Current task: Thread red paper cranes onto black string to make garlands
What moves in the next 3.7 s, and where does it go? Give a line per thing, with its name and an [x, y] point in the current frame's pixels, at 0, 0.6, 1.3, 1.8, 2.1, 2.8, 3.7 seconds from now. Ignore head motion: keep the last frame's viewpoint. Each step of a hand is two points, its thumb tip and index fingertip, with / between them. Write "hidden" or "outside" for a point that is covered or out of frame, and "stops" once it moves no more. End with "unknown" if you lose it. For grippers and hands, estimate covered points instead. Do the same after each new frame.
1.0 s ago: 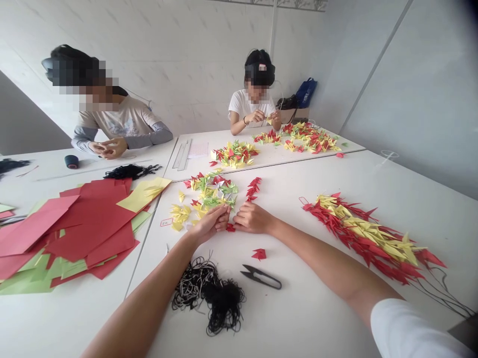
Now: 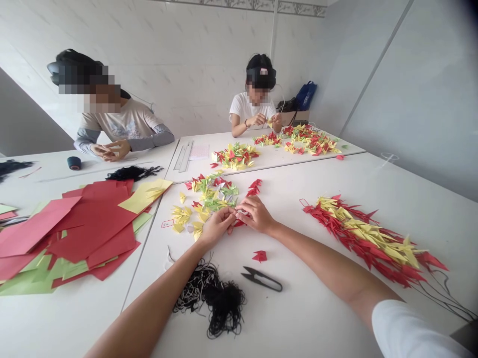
left hand: [238, 212]/[236, 218] [238, 212]/[239, 216] [236, 213]/[238, 212] [236, 213]/[237, 216] [229, 210]/[230, 216] [228, 210]/[231, 216] [243, 220]/[247, 217]
right hand: [236, 214]/[235, 212] [238, 209]/[238, 212] [242, 203]/[241, 206] [240, 204]/[241, 208] [241, 204]/[242, 207] [257, 189]/[256, 192] [257, 221]/[258, 229]

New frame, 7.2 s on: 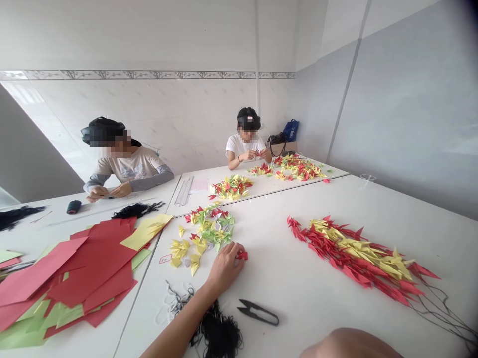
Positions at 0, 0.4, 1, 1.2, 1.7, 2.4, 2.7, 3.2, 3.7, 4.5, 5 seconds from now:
single red paper crane: [242, 256] [237, 254] [235, 248] [235, 247] [234, 239] [236, 238] [236, 237] [236, 237] [236, 237] [237, 241] [227, 243]
tangled bundle of black string: [211, 326] [211, 326] [211, 326] [211, 326] [211, 326] [216, 304] [218, 295] [208, 319] [190, 265] [184, 253] [195, 246]
left hand: [240, 259]/[244, 256] [235, 256]/[238, 254] [235, 254]/[237, 252] [233, 249]/[234, 251] [229, 244]/[229, 239] unknown

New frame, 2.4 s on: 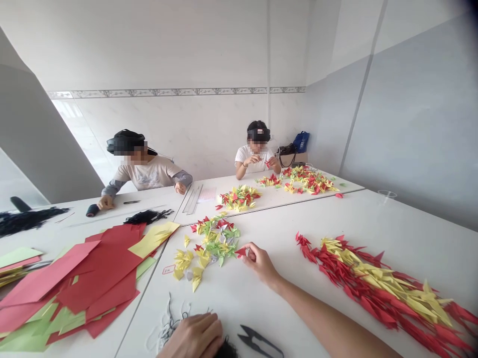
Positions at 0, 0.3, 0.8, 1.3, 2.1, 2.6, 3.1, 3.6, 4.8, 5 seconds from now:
single red paper crane: [241, 253] [242, 252] [241, 252] [242, 252] [242, 256] [232, 261] stops
tangled bundle of black string: [216, 329] [219, 318] [207, 345] [193, 280] [187, 269] [199, 261] [205, 258] [207, 251] [183, 246] [194, 240]
right hand: [242, 257]/[242, 254] [243, 256]/[243, 253] [242, 255]/[243, 254] [242, 256]/[242, 253] [245, 259]/[240, 252] [223, 239]/[219, 239] [231, 239]/[234, 241] [233, 239]/[244, 247] [229, 245]/[236, 265] [242, 230]/[247, 250]

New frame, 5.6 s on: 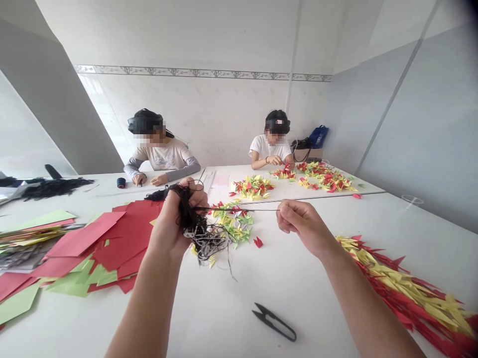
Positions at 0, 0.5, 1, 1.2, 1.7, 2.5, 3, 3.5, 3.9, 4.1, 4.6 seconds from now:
tangled bundle of black string: [197, 223] [220, 227] [221, 231] [221, 235] [219, 230] [232, 240] [237, 243] [241, 241] [243, 242] [238, 237] [228, 237]
single strand of black string: hidden hidden hidden hidden hidden hidden hidden hidden [258, 215] [256, 218] [277, 212]
left hand: [191, 180]/[185, 190] [206, 190]/[201, 205] [210, 192]/[202, 209] [215, 194]/[206, 212] [220, 190]/[214, 208] [253, 220]/[251, 228] [258, 217]/[251, 235] [254, 219]/[250, 227] [258, 219]/[252, 231] [255, 222]/[255, 224] [246, 223]/[241, 235]
right hand: [280, 207]/[282, 226] [253, 236]/[260, 241] [245, 241]/[246, 242] [238, 252]/[243, 246] [255, 233]/[257, 242] [262, 227]/[265, 229] [260, 228]/[261, 232] [256, 231]/[261, 232] [257, 226]/[262, 232] [262, 224]/[269, 232] [313, 190]/[313, 214]

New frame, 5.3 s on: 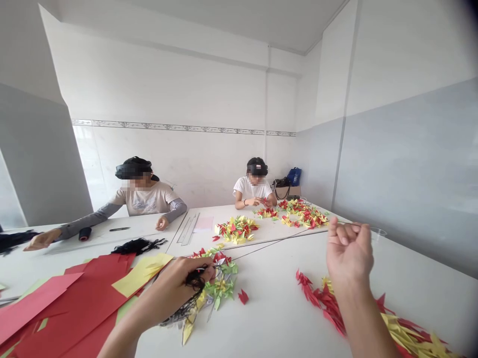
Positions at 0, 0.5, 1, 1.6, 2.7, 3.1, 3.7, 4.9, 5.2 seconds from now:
tangled bundle of black string: hidden hidden [192, 326] [234, 347] stops
single strand of black string: [276, 241] [304, 248] [285, 261] [256, 281] [224, 261] [222, 284] [238, 268] [223, 290] [220, 299]
thin sewing needle: hidden [462, 266] hidden hidden hidden hidden hidden [253, 243] [249, 252]
right hand: [365, 218]/[358, 235] [463, 247]/[434, 253] [315, 216]/[318, 232] [250, 270]/[259, 281] [270, 263]/[278, 269] [272, 266]/[274, 272] [242, 277]/[234, 262] [261, 250]/[260, 249] [258, 254]/[253, 257]

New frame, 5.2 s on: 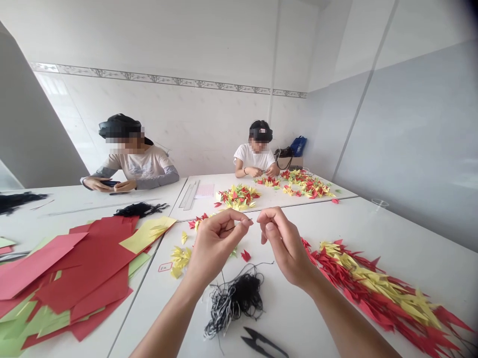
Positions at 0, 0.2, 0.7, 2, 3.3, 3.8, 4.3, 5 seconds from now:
thin sewing needle: [255, 221] [258, 223] [265, 223] [255, 222] [253, 226] stops
right hand: [266, 224]/[259, 226] [269, 222]/[262, 228] [273, 221]/[268, 226] [262, 227]/[258, 231] [261, 233]/[255, 233] [260, 234]/[255, 235] stops

